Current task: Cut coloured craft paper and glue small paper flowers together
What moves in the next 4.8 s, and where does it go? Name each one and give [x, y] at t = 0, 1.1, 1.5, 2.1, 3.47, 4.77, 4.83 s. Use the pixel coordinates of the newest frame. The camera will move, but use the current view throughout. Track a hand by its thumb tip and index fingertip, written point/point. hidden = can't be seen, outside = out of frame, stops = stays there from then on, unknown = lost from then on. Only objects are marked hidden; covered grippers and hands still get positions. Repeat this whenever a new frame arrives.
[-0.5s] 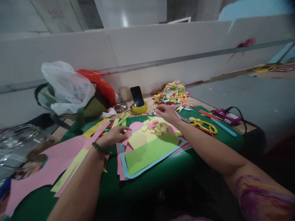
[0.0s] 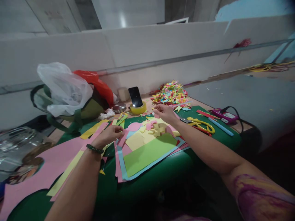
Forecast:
pink hot glue gun: hidden [171, 112] [171, 112] [171, 112] hidden [167, 133] [166, 135]
short pink paper strip: hidden [137, 134] [145, 128] [141, 142] [149, 147] [144, 149] [144, 149]
left hand: [126, 135]/[124, 136] [140, 131]/[139, 122] [131, 134]/[130, 126] [145, 138]/[143, 128] [148, 151]/[146, 154] [145, 135]/[143, 139] [145, 134]/[145, 136]
right hand: [154, 111]/[154, 110] [140, 128]/[140, 121] [147, 124]/[144, 119] [145, 133]/[141, 127] unknown

